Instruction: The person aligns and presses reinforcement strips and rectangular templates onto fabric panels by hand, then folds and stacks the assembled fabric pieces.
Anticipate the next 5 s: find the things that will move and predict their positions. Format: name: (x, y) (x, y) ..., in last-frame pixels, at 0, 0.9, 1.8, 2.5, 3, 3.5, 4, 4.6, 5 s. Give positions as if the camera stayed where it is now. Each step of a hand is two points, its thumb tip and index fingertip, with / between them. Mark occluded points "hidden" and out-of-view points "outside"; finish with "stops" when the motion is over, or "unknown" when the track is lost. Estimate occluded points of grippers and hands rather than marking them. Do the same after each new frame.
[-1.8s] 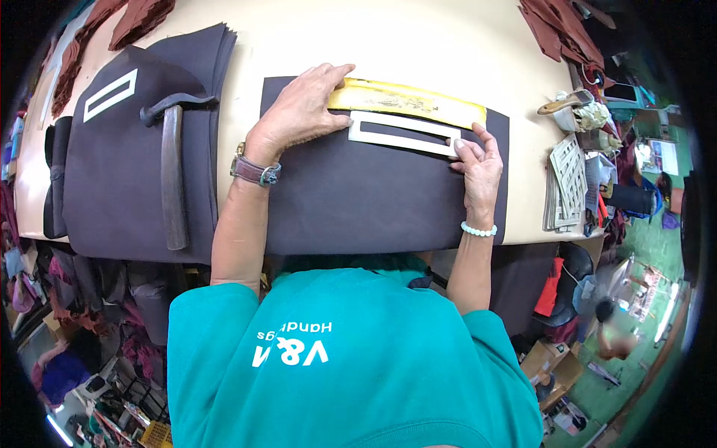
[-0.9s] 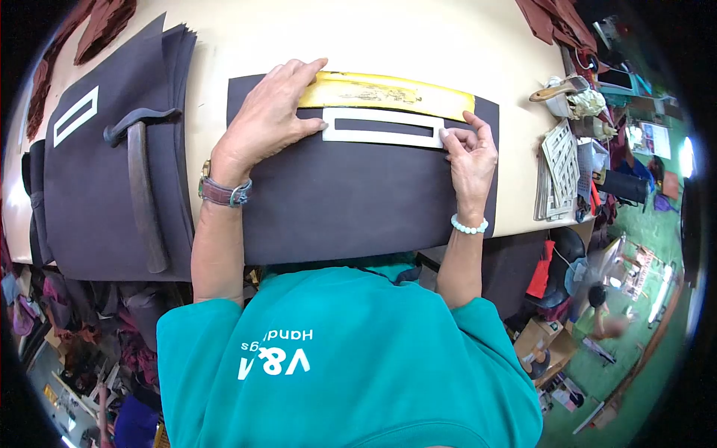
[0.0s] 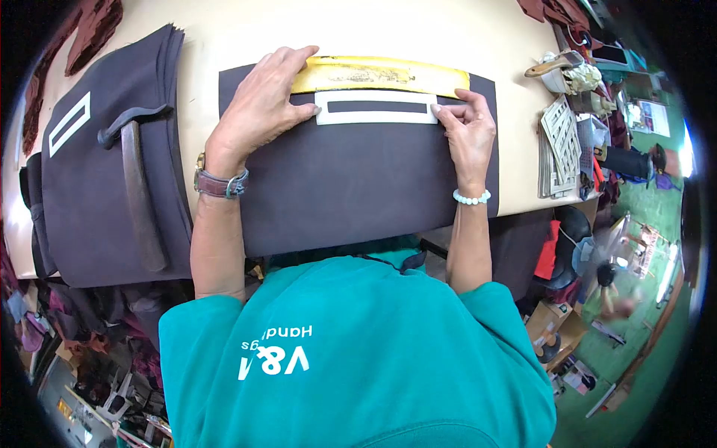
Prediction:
yellow strip template: (381, 75) (381, 75) (386, 67) (524, 121) (525, 130) stops
white rectangular reinforcement frame: (376, 108) (386, 112) (393, 116) (393, 116) (306, 252) (23, 193) (45, 137) (69, 119) (63, 130)
dark fabric panel: (353, 174) (353, 174) (353, 174) (384, 161) (340, 226) (100, 293) (88, 223) (93, 217) (91, 223)
hammer: (137, 181) (137, 181) (137, 181) (137, 181) (137, 181) hidden hidden hidden (144, 116)
left hand: (312, 103)/(316, 50) (304, 129)/(326, 108) (277, 165)/(280, 128) (278, 159)/(238, 132) (186, 339)/(126, 305) unknown
right hand: (437, 107)/(448, 95) (448, 121)/(457, 94) (463, 112)/(468, 82) (513, 129)/(527, 126) (546, 151)/(557, 141) (127, 135)/(96, 82) (116, 115)/(120, 66) (128, 111)/(139, 64) (150, 119)/(132, 64)

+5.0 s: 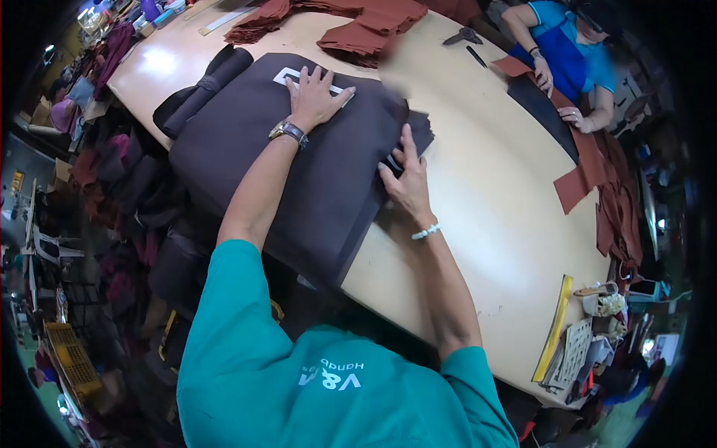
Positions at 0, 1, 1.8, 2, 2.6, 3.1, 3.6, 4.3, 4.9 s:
white rectangular reinforcement frame: (309, 84) (297, 81) (338, 99) stops
dark fabric panel: (298, 170) (298, 165) (345, 183) stops
dark fabric panel: hidden hidden (488, 446) (485, 442) (479, 439) (498, 441) (554, 348) (468, 320) (462, 324)
hammer: (391, 165) (340, 193) stops
left hand: (352, 92)/(328, 71) (350, 98)/(330, 77) (463, 247)/(483, 213) (467, 323)/(481, 292) (468, 322)/(482, 294) (471, 329)/(488, 301) (504, 329)/(516, 299) (461, 310)/(483, 281) (452, 360)/(489, 323)
right hand: (386, 168)/(409, 126) (366, 168)/(388, 130) (518, 410)/(519, 412) (530, 399)/(525, 408) (524, 404)/(521, 406) outside (562, 319)/(557, 292) (464, 343)/(490, 321) (528, 345)/(542, 340)

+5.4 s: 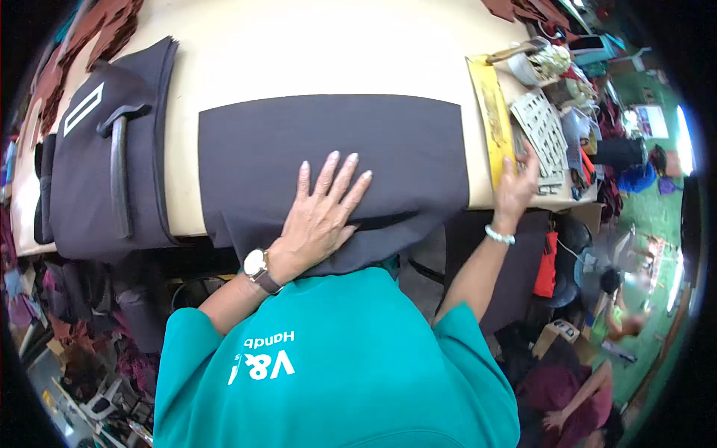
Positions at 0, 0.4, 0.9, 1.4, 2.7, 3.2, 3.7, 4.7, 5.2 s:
yellow strip template: (494, 121) (371, 84) (334, 126) (330, 112) (336, 111) (334, 113) (336, 115) (325, 115) (325, 113)
left hand: (353, 230)/(369, 175) (359, 232)/(369, 177) (281, 163)/(245, 119) (266, 164)/(245, 129) stops
right hand: (508, 160)/(524, 142) (479, 130)/(492, 99) (443, 154)/(463, 140) (427, 139)/(439, 123) (422, 141)/(434, 126) stops

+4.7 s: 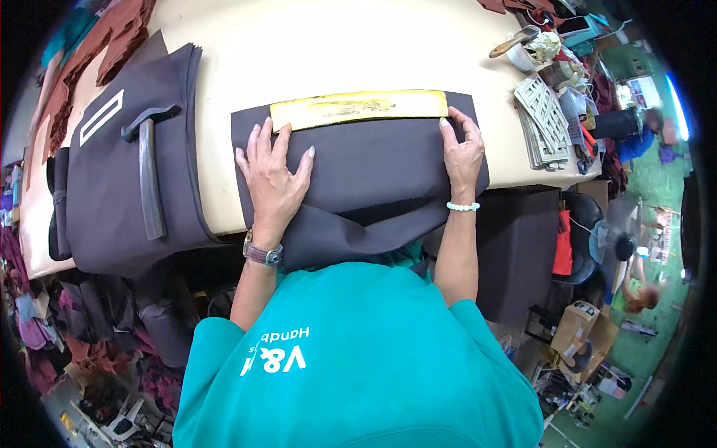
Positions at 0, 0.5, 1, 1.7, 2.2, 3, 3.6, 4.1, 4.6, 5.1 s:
left hand: (309, 154)/(286, 127) (306, 155)/(286, 127) (307, 155)/(288, 127) (305, 155)/(287, 125) (304, 154)/(283, 128) (303, 153)/(281, 126) (301, 153)/(285, 123) (315, 142)/(310, 112) stops
right hand: (442, 123)/(451, 112) (443, 125)/(451, 113) (441, 125)/(450, 112) (439, 125)/(445, 116) (440, 127)/(443, 114) (442, 127)/(444, 116) (437, 126)/(443, 115) (470, 112)/(471, 99) (539, 118)/(547, 123) (564, 126)/(566, 120)

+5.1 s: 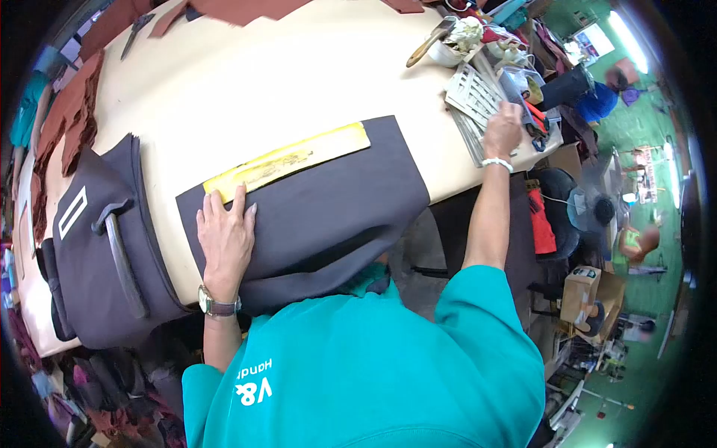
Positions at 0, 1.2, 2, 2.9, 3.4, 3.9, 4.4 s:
yellow strip template: (288, 160) (281, 160) (281, 160) (281, 160) (281, 160) (279, 158) (408, 112)
white rectangular reinforcement frame: (491, 81) (291, 191) stops
left hand: (251, 209)/(240, 185) (240, 206)/(224, 165) (243, 206)/(228, 167) (248, 234)/(252, 206) (246, 243)/(248, 218) (222, 223)/(201, 202) (214, 229)/(199, 212)
right hand: (502, 112)/(503, 105) (338, 168)/(347, 143) (340, 162)/(351, 142) (272, 229)/(297, 168) (317, 196)/(347, 157) (276, 174)/(268, 157) (396, 149)/(414, 144)

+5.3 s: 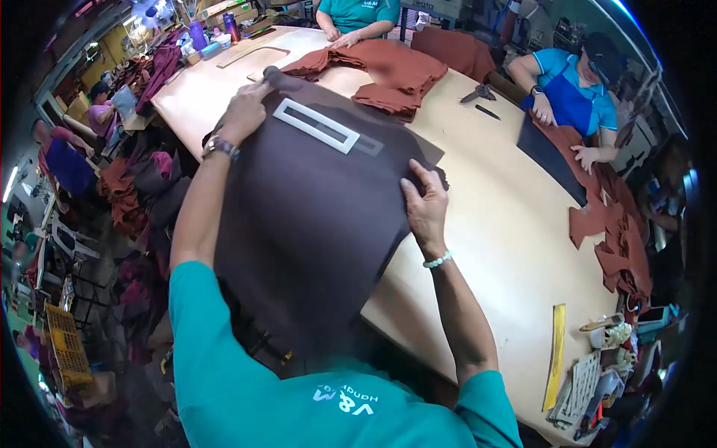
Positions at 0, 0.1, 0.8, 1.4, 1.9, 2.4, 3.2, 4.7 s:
white rectangular reinforcement frame: (316, 125) (324, 128) (348, 132) (350, 137) (351, 136) (352, 136) (363, 142) (354, 132)
dark fabric panel: (311, 218) (308, 212) (329, 207) (336, 218) (330, 213) (324, 208) (334, 191) (334, 177)
hammer: hidden hidden hidden (425, 201) (408, 243) (381, 246) (352, 229) (352, 229)
left hand: (255, 102)/(268, 84) (270, 107)/(278, 92) (335, 110)/(328, 100) (367, 140)/(348, 124) unknown
right hand: (404, 182)/(411, 164) (402, 177)/(409, 158) (422, 175)/(425, 158) (427, 207)/(438, 178) (441, 228)/(455, 201) (430, 213)/(443, 187) (482, 348)/(506, 331) (496, 368)/(500, 366)

